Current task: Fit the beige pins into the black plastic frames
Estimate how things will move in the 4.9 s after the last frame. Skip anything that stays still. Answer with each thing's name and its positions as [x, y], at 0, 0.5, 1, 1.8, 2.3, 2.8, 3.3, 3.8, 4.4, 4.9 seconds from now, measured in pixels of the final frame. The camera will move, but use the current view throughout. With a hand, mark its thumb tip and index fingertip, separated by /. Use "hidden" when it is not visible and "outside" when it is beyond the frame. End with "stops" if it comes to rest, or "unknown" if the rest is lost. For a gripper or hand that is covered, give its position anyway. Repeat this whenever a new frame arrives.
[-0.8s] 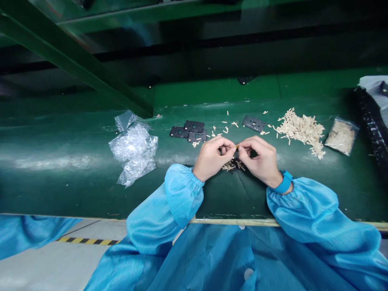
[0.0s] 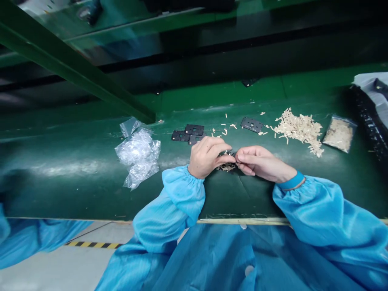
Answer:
black plastic frame: [250, 82] [250, 82] [241, 103] [223, 144] stops
small black and gold insert: [235, 154] [242, 149] [240, 148] [238, 145] [234, 153] stops
left hand: [235, 161]/[229, 149] [226, 134]/[224, 130] [258, 82]/[258, 81] [226, 137]/[220, 134] [225, 141]/[221, 138] [225, 142]/[221, 139] [226, 142]/[221, 139] stops
right hand: [236, 157]/[240, 165] [243, 147]/[248, 150] [261, 131]/[264, 135] [240, 147]/[245, 148] [237, 153]/[241, 155] stops

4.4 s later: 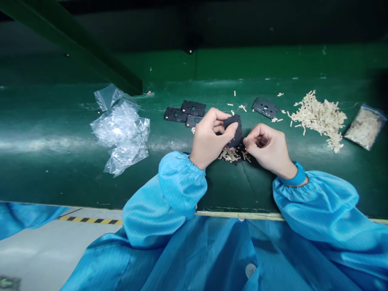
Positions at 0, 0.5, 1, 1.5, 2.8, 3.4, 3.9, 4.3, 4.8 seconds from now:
left hand: [235, 127]/[230, 122] [238, 124]/[229, 120] [241, 123]/[230, 120] [242, 122]/[230, 121] [242, 125]/[234, 124] [239, 122]/[229, 124] [232, 119]/[222, 121] [232, 121]/[221, 123] [233, 119]/[220, 125]
right hand: [242, 142]/[250, 145] [243, 142]/[251, 144] [244, 142]/[252, 147] [245, 141]/[252, 147] [255, 143]/[251, 149] [248, 146]/[249, 143] [248, 143]/[246, 140] [243, 140]/[249, 142] [245, 143]/[250, 127]

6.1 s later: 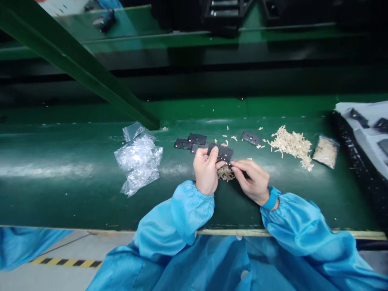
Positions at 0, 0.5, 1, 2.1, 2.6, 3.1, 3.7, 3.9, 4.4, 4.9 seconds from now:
black plastic frame: [221, 154] [270, 106] [293, 103] stops
black plastic frame: [242, 95] [242, 95] [248, 88] [216, 152] [226, 167] [221, 157] [226, 168] [225, 168] [222, 158] [222, 158]
small black and gold insert: hidden hidden hidden hidden hidden [234, 158] [240, 153] [236, 150] [233, 160] [232, 163]
left hand: [219, 146]/[212, 151] [221, 145]/[222, 145] [254, 99]/[252, 93] [226, 149]/[223, 147] [234, 173]/[232, 168] [230, 158]/[227, 155] [236, 178]/[236, 167] [236, 172]/[236, 167] [235, 163]/[230, 157] [231, 161]/[229, 155]
right hand: [235, 168]/[232, 164] [261, 133]/[256, 133] [252, 144]/[246, 149] [243, 164]/[242, 166] [238, 166]/[238, 164] [242, 158]/[237, 159] [242, 153]/[241, 152] [239, 152]/[237, 150] [238, 163]/[232, 163] [234, 165]/[237, 166]

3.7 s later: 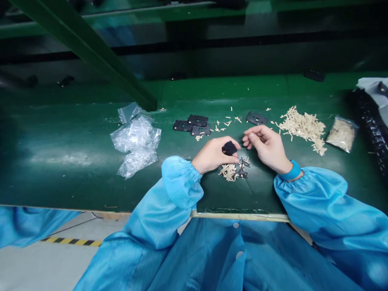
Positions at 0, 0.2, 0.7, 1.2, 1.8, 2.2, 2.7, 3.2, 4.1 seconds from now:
black plastic frame: [229, 148] [227, 147] [225, 137] [224, 138] [227, 136] [214, 129] [221, 134] stops
small black and gold insert: [244, 134] [240, 131] [237, 142] [236, 146] [238, 142] [238, 137] [235, 138] [233, 137] [233, 143]
left hand: [240, 161]/[239, 150] [240, 154]/[240, 150] [239, 144]/[234, 139] [234, 144]/[232, 137] [234, 142]/[233, 134] [222, 131]/[221, 127] [233, 138]/[230, 130] [233, 138]/[228, 130] [234, 148]/[229, 126]
right hand: [248, 133]/[245, 134] [244, 133]/[241, 131] [242, 145]/[236, 144] [237, 147]/[241, 149] [238, 144]/[240, 146] [239, 140]/[242, 139] [235, 140]/[238, 141] [236, 141]/[233, 141] [234, 143]/[236, 150]

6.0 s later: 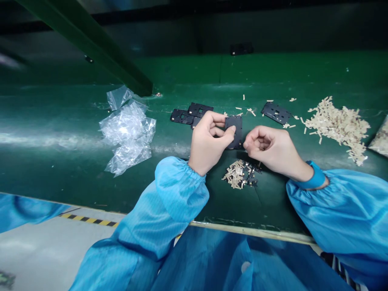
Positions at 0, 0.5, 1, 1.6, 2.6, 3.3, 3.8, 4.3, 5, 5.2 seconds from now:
black plastic frame: [234, 132] [234, 133] [235, 132] [234, 127] [242, 127] [248, 128] [250, 130] [241, 126] [240, 125] [241, 128]
small black and gold insert: [242, 145] [243, 145] [244, 144] [246, 139] [250, 135] hidden hidden hidden hidden hidden
left hand: [233, 128]/[228, 122] [235, 129]/[229, 121] [237, 128]/[230, 120] [235, 122]/[223, 118] [237, 124]/[226, 120] [241, 125]/[229, 122] [245, 126]/[231, 125] [238, 123]/[224, 126] stops
right hand: [241, 149]/[248, 148] [241, 148]/[248, 148] [242, 147]/[248, 147] [246, 136]/[251, 140] [250, 135]/[255, 140] [253, 140]/[254, 143] [256, 129]/[256, 143] [255, 135]/[255, 138] [257, 131]/[251, 136] [254, 133]/[252, 139]

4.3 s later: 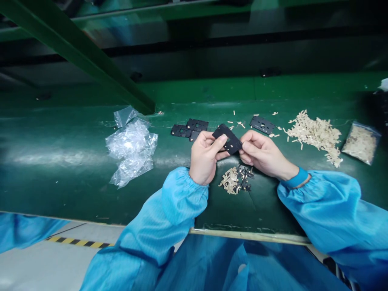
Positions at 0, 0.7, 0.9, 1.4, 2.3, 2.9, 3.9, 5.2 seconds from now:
black plastic frame: [227, 139] [227, 138] [228, 140] [234, 94] [244, 93] stops
black plastic frame: [262, 125] [262, 125] [262, 125] [249, 130] [229, 138] [228, 141] [225, 141] [220, 137]
small black and gold insert: hidden hidden hidden hidden hidden [249, 158] [239, 151] [241, 150]
left hand: [228, 135]/[217, 138] [227, 135]/[216, 138] [228, 136]/[216, 141] [223, 131]/[221, 135] [229, 135]/[222, 136] [236, 147]/[232, 143] [240, 150]/[231, 145] [225, 142]/[220, 137]
right hand: [243, 145]/[244, 147] [245, 141]/[241, 146] [242, 143]/[242, 148] [250, 117]/[249, 117] [246, 168]/[245, 166] [250, 158]/[250, 160] [245, 151]/[246, 148] [242, 152]/[246, 154]

